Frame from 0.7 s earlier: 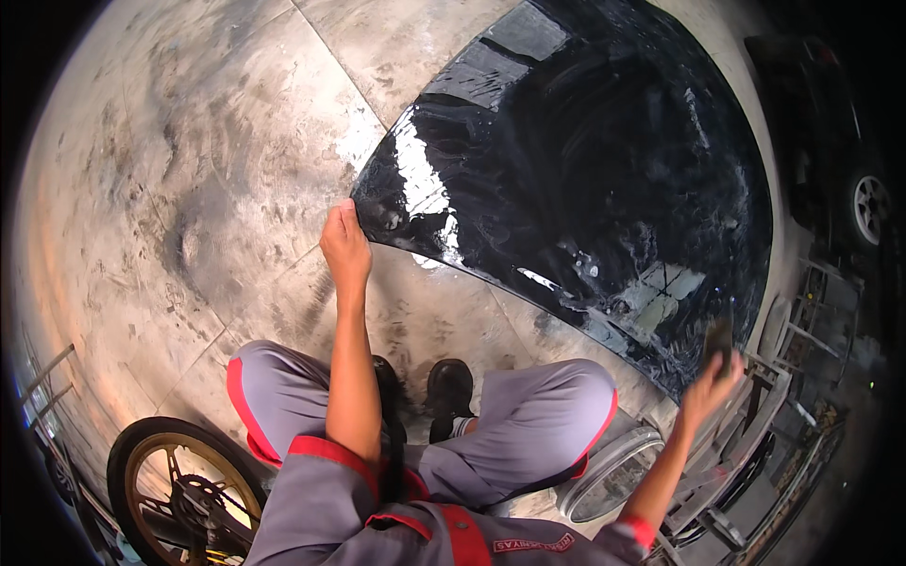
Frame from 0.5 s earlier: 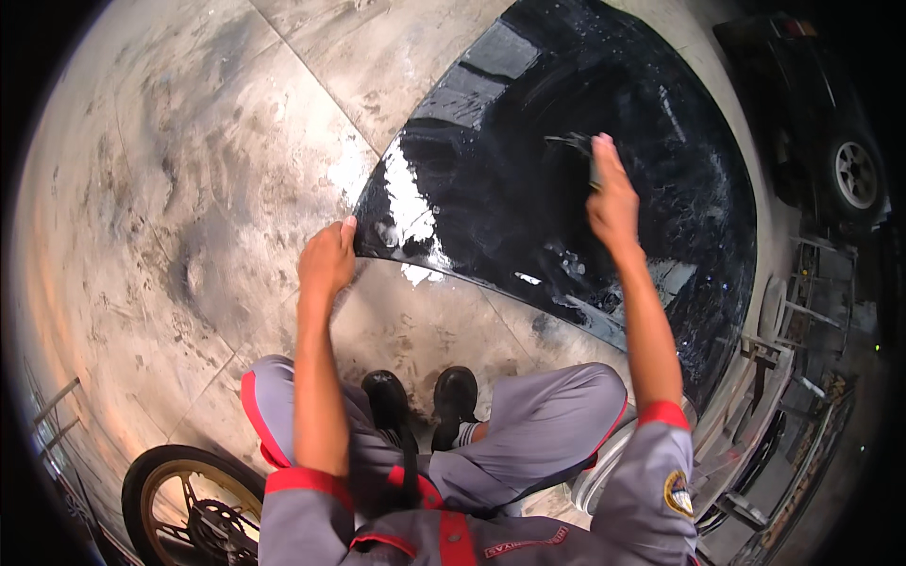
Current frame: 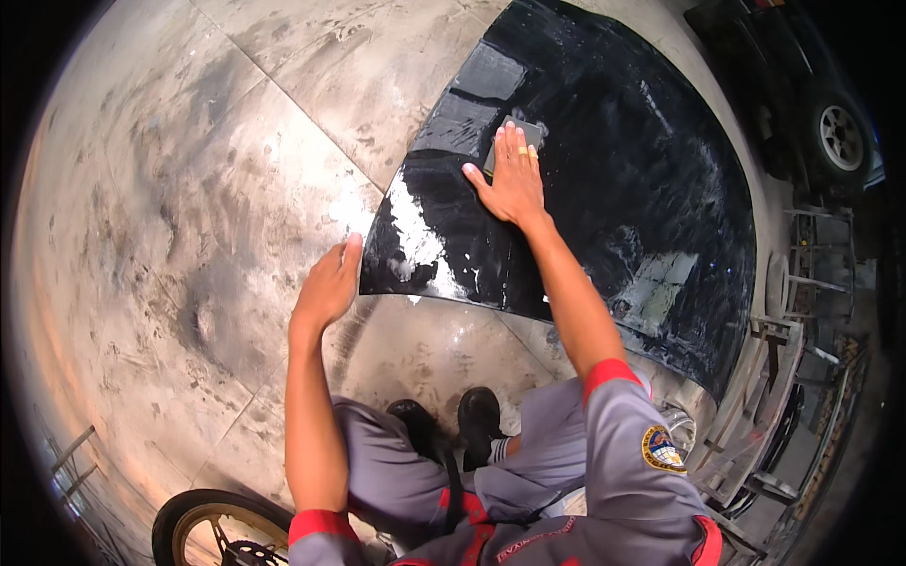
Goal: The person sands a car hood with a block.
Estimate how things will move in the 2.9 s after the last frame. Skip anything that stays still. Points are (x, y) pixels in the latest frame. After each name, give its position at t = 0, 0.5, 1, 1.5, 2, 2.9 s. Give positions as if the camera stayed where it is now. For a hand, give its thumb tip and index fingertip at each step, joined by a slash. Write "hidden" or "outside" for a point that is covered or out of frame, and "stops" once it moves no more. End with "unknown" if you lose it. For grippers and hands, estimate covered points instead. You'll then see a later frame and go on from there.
grey sanding block: (515, 147) (448, 211) (403, 246) (384, 229) (377, 262) (406, 248)
left hand: (355, 235)/(345, 248) (345, 220)/(374, 259) (330, 214)/(379, 263) (297, 201)/(340, 228) (289, 200)/(333, 228) (323, 194)/(340, 232)
right hand: (460, 186)/(500, 141) (407, 277)/(436, 206) (387, 295)/(384, 239) (380, 296)/(373, 243) (397, 311)/(368, 283) (409, 305)/(393, 264)

